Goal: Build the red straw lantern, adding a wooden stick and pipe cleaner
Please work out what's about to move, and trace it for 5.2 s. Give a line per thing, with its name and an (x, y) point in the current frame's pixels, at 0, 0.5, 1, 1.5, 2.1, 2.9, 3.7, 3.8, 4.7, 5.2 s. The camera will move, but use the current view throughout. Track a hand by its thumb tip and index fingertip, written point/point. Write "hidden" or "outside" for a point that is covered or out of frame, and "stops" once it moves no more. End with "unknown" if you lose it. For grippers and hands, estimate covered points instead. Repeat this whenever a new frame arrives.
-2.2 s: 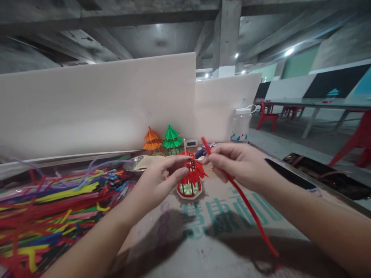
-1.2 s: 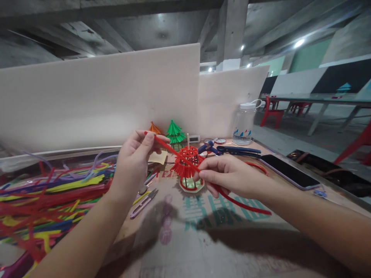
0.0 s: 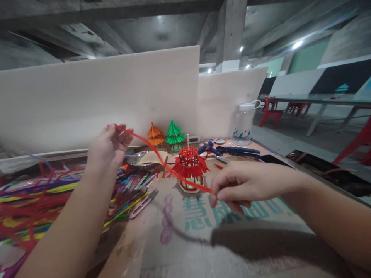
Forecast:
long red pipe cleaner: (166, 168) (136, 183) (145, 195) hidden hidden (163, 131) (174, 137) (174, 136) (175, 151) (163, 137)
blue hot glue gun: (206, 147) (206, 147) (207, 144) (204, 128) (206, 94) (206, 89) (215, 134) (214, 134) (220, 125) (226, 127)
left hand: (115, 120)/(112, 127) (164, 139)/(160, 143) (183, 162)/(181, 159) (186, 162)/(186, 162) (184, 166)/(183, 169) (172, 131)/(172, 138) (182, 137)/(184, 141) (182, 137)/(184, 140) (184, 168)/(186, 148) (177, 142)/(177, 141)
right hand: (216, 196)/(215, 210) (219, 149)/(218, 148) (210, 153)/(210, 149) (205, 142)/(205, 141) (209, 134)/(208, 134) (213, 148)/(215, 150) (215, 158)/(219, 158) (213, 159)/(219, 159) (217, 148)/(224, 153) (217, 150)/(219, 153)

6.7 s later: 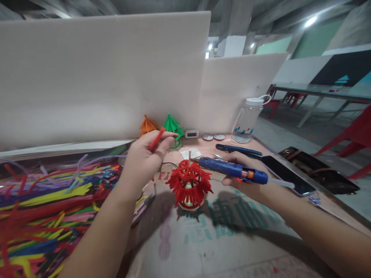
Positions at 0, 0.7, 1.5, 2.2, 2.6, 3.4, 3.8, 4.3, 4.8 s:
long red pipe cleaner: (157, 140) (169, 148) (178, 150) stops
left hand: (174, 139)/(176, 138) (182, 145)/(188, 142) (189, 151)/(194, 149) stops
right hand: (215, 179)/(221, 170) (217, 179)/(225, 171) (214, 179)/(218, 167) (215, 178)/(218, 167) (214, 179)/(218, 168) (229, 180)/(222, 165) (230, 184)/(221, 165) (232, 189)/(226, 170) (230, 191)/(224, 169)

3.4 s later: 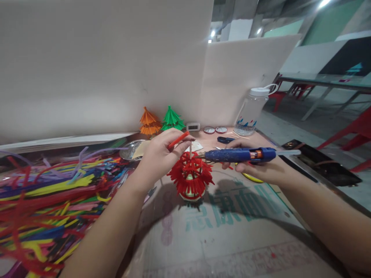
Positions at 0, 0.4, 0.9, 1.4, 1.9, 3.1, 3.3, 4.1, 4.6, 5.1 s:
long red pipe cleaner: (178, 140) (178, 140) (179, 140) (179, 140) (179, 140) (178, 140) (178, 140) (178, 140) (178, 140) (144, 186)
blue hot glue gun: (239, 155) (231, 161) (235, 162) (235, 163) (235, 163) (234, 164) (235, 163) (236, 162) (234, 163) (219, 132)
left hand: (189, 142)/(193, 142) (190, 142)/(192, 143) (189, 142)/(193, 142) (189, 143)/(193, 142) (189, 143)/(193, 143) (189, 143)/(192, 142) (189, 143)/(193, 142) (188, 142)/(192, 142) (189, 142)/(192, 142) (161, 120)/(160, 134)
right hand: (231, 171)/(225, 157) (233, 176)/(223, 156) (234, 180)/(228, 162) (232, 182)/(226, 161) (233, 182)/(227, 162) (231, 184)/(226, 162) (232, 182)/(227, 162) (233, 180)/(228, 161) (233, 182)/(227, 163) (216, 139)/(217, 135)

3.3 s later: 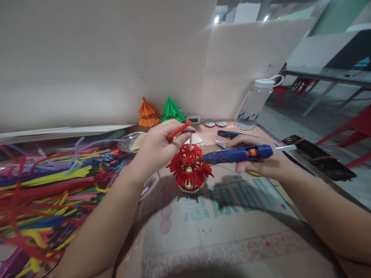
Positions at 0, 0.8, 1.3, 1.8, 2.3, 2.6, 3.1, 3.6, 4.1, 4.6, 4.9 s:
long red pipe cleaner: (178, 131) (178, 131) (177, 132) (142, 176) (172, 164) (212, 197) (235, 208) (243, 199) (242, 218) (228, 217) (227, 217)
blue hot glue gun: (237, 155) (237, 154) (235, 156) (221, 125) (207, 130) stops
left hand: (189, 134)/(193, 134) (189, 134)/(192, 134) (189, 133)/(192, 133) (159, 105)/(158, 123) (187, 138)/(184, 140) (204, 144)/(193, 151) (219, 159)/(208, 161) (205, 148)/(201, 157) (180, 131)/(179, 132) (184, 139)/(198, 134) (184, 139)/(197, 134)
right hand: (233, 174)/(228, 155) (234, 172)/(229, 154) (234, 175)/(228, 156) (217, 132)/(218, 128) (208, 136)/(209, 130) (232, 118)/(229, 118) (210, 177)/(218, 186) (215, 162)/(216, 180) (209, 167)/(221, 181) (200, 163)/(207, 177) (200, 163)/(206, 176)

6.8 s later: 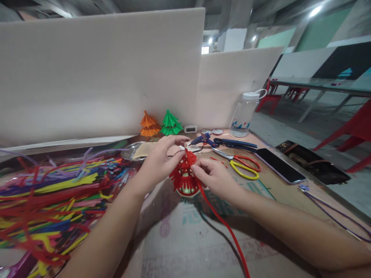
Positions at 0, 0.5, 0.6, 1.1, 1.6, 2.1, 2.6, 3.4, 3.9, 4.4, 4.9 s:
left hand: (182, 150)/(188, 141) (183, 149)/(185, 137) (184, 150)/(187, 145) (192, 153)/(195, 155) (190, 153)/(193, 155) (189, 154)/(193, 155) (189, 154)/(193, 156) (187, 153)/(189, 154) (189, 154)/(188, 155) stops
right hand: (191, 167)/(196, 177) (191, 167)/(196, 177) (191, 167)/(195, 177) (190, 168)/(195, 177) (190, 167)/(194, 177) (190, 167)/(195, 176) (192, 165)/(200, 178) (188, 157)/(190, 163) (188, 158)/(191, 164) (187, 154)/(188, 160) (186, 154)/(187, 160)

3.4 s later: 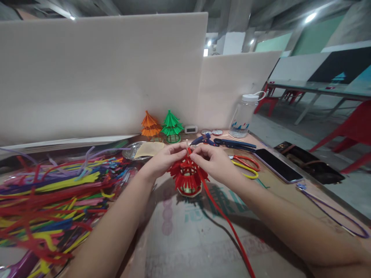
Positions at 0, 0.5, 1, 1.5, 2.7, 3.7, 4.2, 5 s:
long red pipe cleaner: (220, 211) (221, 212) (216, 213) (214, 213) (201, 216) (197, 218) (196, 219) (167, 202)
red lantern with wooden stick: (188, 173) (189, 174) (190, 173) (189, 173) (188, 173) (188, 173) (189, 171) (189, 163)
left hand: (190, 152)/(191, 153) (192, 153)/(190, 154) (194, 153)/(191, 154) (193, 153)/(189, 154) (194, 153)/(192, 153) (190, 152)/(192, 149) (189, 171)/(196, 151) (174, 143)/(174, 144)
right hand: (191, 156)/(193, 162) (191, 157)/(194, 163) (190, 153)/(191, 159) (190, 153)/(190, 159) (191, 176)/(195, 186) (200, 166)/(207, 178) (199, 165)/(188, 164) (199, 146)/(194, 145)

